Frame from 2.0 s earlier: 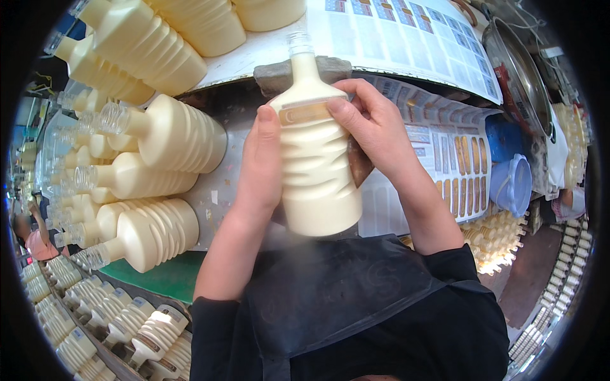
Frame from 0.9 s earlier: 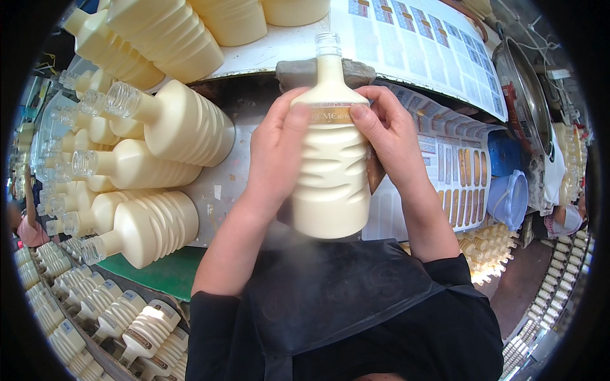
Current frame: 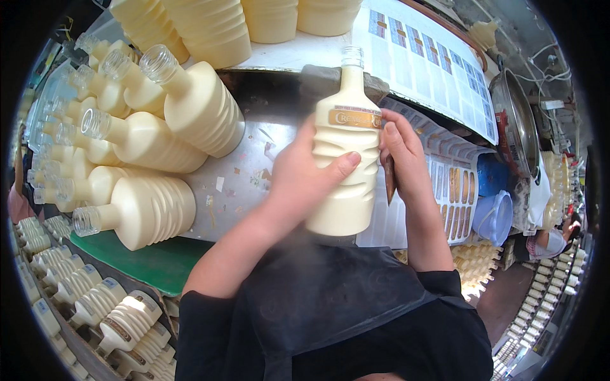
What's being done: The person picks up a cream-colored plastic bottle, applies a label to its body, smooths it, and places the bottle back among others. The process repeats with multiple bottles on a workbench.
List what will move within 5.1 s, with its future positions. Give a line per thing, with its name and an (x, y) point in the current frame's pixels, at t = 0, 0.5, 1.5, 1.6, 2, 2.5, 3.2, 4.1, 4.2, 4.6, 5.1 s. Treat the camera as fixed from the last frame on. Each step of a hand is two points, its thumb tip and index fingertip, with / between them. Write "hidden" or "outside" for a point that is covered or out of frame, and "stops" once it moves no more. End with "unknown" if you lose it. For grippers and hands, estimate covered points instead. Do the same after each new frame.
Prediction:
cream ribbed bottle with gold band: (345, 157) (349, 157) (333, 155) (332, 155) (340, 155) stops
flat brown squeegee: (390, 179) (388, 180) (375, 214) (374, 213) (378, 175) (377, 173) (375, 172) (388, 129) (381, 130) (382, 124) (377, 169)
left hand: (355, 154)/(333, 119) (364, 156)/(333, 115) (310, 145)/(318, 121) (313, 146)/(316, 120) (330, 116)/(311, 93) (322, 103)/(312, 95) (320, 99)/(319, 98) (329, 103)/(316, 96) (328, 103)/(317, 95) (295, 96)/(317, 96) (309, 95)/(328, 98)
right hand: (386, 122)/(372, 114) (388, 127)/(361, 122) (367, 156)/(363, 121) (369, 152)/(361, 122) (375, 110)/(361, 103) (369, 106)/(360, 107) (368, 110)/(359, 109) (393, 121)/(401, 105) (388, 122)/(396, 106) (394, 118)/(400, 103) (368, 110)/(358, 109)

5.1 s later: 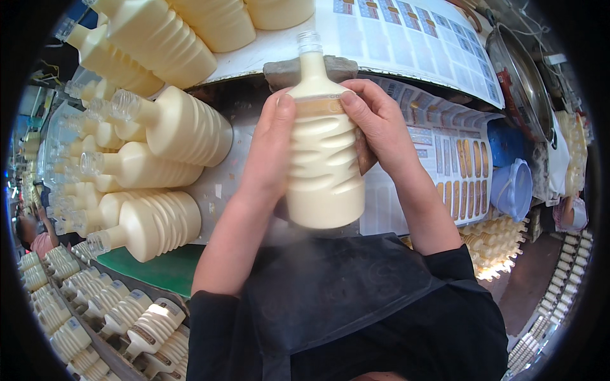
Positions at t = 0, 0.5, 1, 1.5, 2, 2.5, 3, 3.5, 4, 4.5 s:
flat brown squeegee: (365, 154) (368, 154) (369, 151) (327, 115) (305, 122) (346, 101) (376, 156) (346, 174) (364, 165) (361, 165)
left hand: (276, 93)/(303, 89) (282, 98)/(310, 96) (314, 136)/(311, 110) (340, 145)/(311, 102) (338, 146)/(306, 102) (343, 143)/(310, 104) (299, 125)/(286, 93) (299, 95)/(291, 84) (306, 93)/(288, 82) (316, 97)/(291, 87)
right hand: (342, 95)/(336, 94) (345, 95)/(339, 93) (357, 91)/(347, 90) (351, 135)/(339, 117) (332, 147)/(313, 127) (353, 91)/(355, 67) (358, 102)/(350, 93) (316, 120)/(332, 106) (335, 94)/(325, 107) (338, 94)/(327, 111)

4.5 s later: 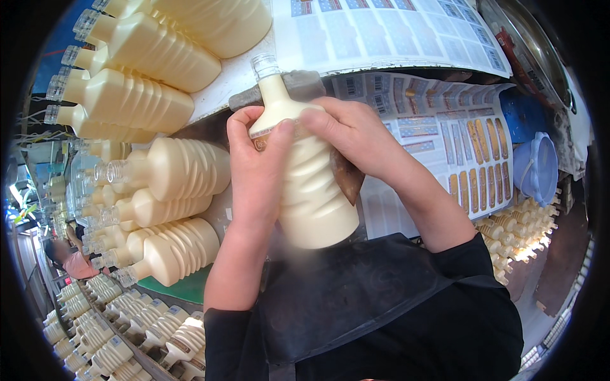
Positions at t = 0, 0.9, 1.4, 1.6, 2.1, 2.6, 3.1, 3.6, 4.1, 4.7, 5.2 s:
flat brown squeegee: (348, 178) (353, 183) (345, 182) (347, 181) (338, 116) (315, 133) (346, 119) (281, 174) (273, 173) (243, 105) (251, 95)
left hand: (285, 119)/(264, 111) (292, 114)/(265, 107) (286, 114)/(260, 107) (291, 113)/(264, 107) (255, 131)/(278, 119) (263, 131)/(273, 111) (257, 130)/(276, 109) (235, 137)/(275, 112) (228, 141)/(276, 109) (231, 141)/(272, 111) (235, 138)/(271, 112)
right hand: (304, 112)/(308, 126) (299, 132)/(305, 126) (305, 112)/(306, 122) (311, 109)/(306, 119) (341, 105)/(341, 87) (338, 144)/(331, 133) (345, 130)/(340, 116) (314, 179)/(288, 169) (309, 186)/(278, 173) (261, 108)/(248, 76) (268, 101)/(255, 69)

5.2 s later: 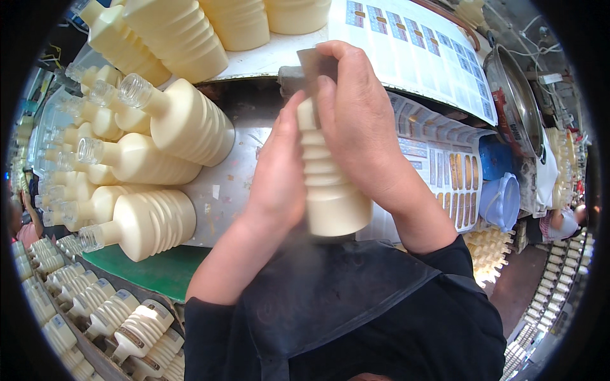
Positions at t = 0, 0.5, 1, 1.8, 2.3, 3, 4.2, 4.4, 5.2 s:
cream ribbed bottle with gold band: (329, 158) (329, 154) (332, 153) (335, 179) (327, 151) (321, 150) (328, 147) stops
flat brown squeegee: (316, 70) (363, 78) (373, 87) (294, 60) (361, 81) (433, 99) hidden hidden (367, 234)
clear label with gold emblem: (431, 40) (431, 40) (431, 40) (431, 40) (431, 40) (435, 47) (324, 216) (326, 208) (327, 199)
left hand: (280, 104)/(307, 95) (301, 99)/(309, 99) (338, 158)/(297, 94) (349, 168)/(298, 113) (321, 169)/(290, 109) (316, 176)/(277, 123) (321, 214)/(282, 158) (313, 193)/(287, 158) (309, 190)/(289, 160)
right hand: (330, 81)/(332, 50) (368, 78)/(377, 51) (378, 89)/(389, 64) (299, 60)/(302, 61) (370, 87)/(381, 60) (436, 71)/(429, 65) (369, 220)/(350, 216) (370, 214)/(351, 210) (347, 188)/(351, 164)

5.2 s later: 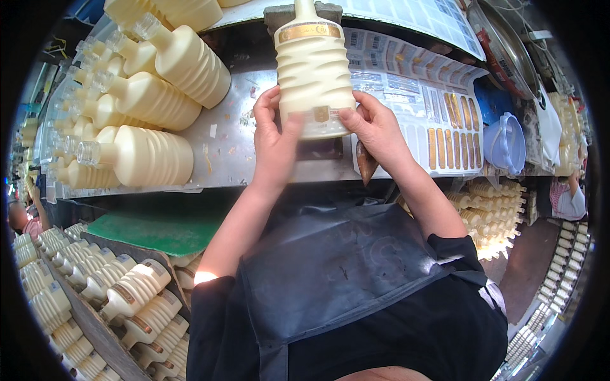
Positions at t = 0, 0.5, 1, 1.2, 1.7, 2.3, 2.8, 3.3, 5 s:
flat brown squeegee: (366, 162) (364, 166) (365, 166) (364, 166) (349, 158) (362, 166) (363, 164) (365, 161) (368, 167)
left hand: (298, 110)/(279, 89) (290, 113)/(276, 86) (299, 114)/(279, 88) (299, 114)/(279, 88) (317, 122)/(280, 91) (309, 114)/(278, 90) (312, 115)/(279, 89) (307, 114)/(279, 88) (318, 126)/(275, 89)
right hand: (337, 110)/(342, 96) (345, 113)/(339, 98) (342, 114)/(339, 97) (341, 116)/(339, 99) (325, 108)/(356, 73) (329, 116)/(349, 92) (330, 116)/(349, 93) (336, 112)/(348, 94) (347, 114)/(335, 103)

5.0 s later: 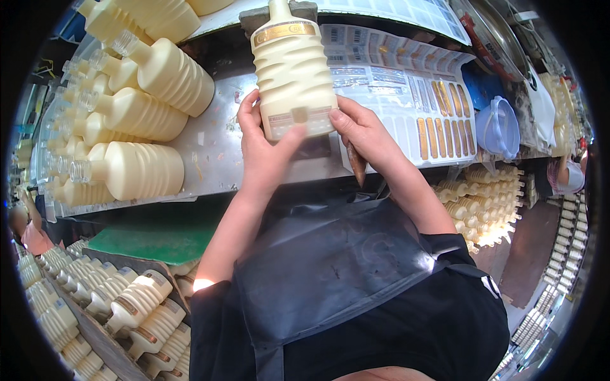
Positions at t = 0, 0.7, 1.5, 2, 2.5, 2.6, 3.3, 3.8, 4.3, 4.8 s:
flat brown squeegee: (356, 163) (335, 128) (362, 151) (359, 151) (369, 160) (367, 165) (350, 160) stops
clear label with gold emblem: (299, 118) (294, 118) (311, 115) (316, 114) (287, 119) (280, 121) (297, 120) stops
left hand: (302, 126)/(257, 93) (299, 126)/(253, 92) (307, 140)/(264, 100) (321, 133)/(267, 99) (296, 134)/(263, 102) (289, 134)/(260, 102) (271, 119)/(255, 97) (268, 117)/(265, 104) stops
right hand: (331, 111)/(319, 101) (339, 119)/(339, 101) (331, 106)/(325, 99) (329, 106)/(326, 101) (351, 125)/(326, 97) (352, 132)/(323, 98) (319, 116)/(319, 93) (310, 123)/(323, 105) (313, 123)/(322, 106) (317, 117)/(313, 107)

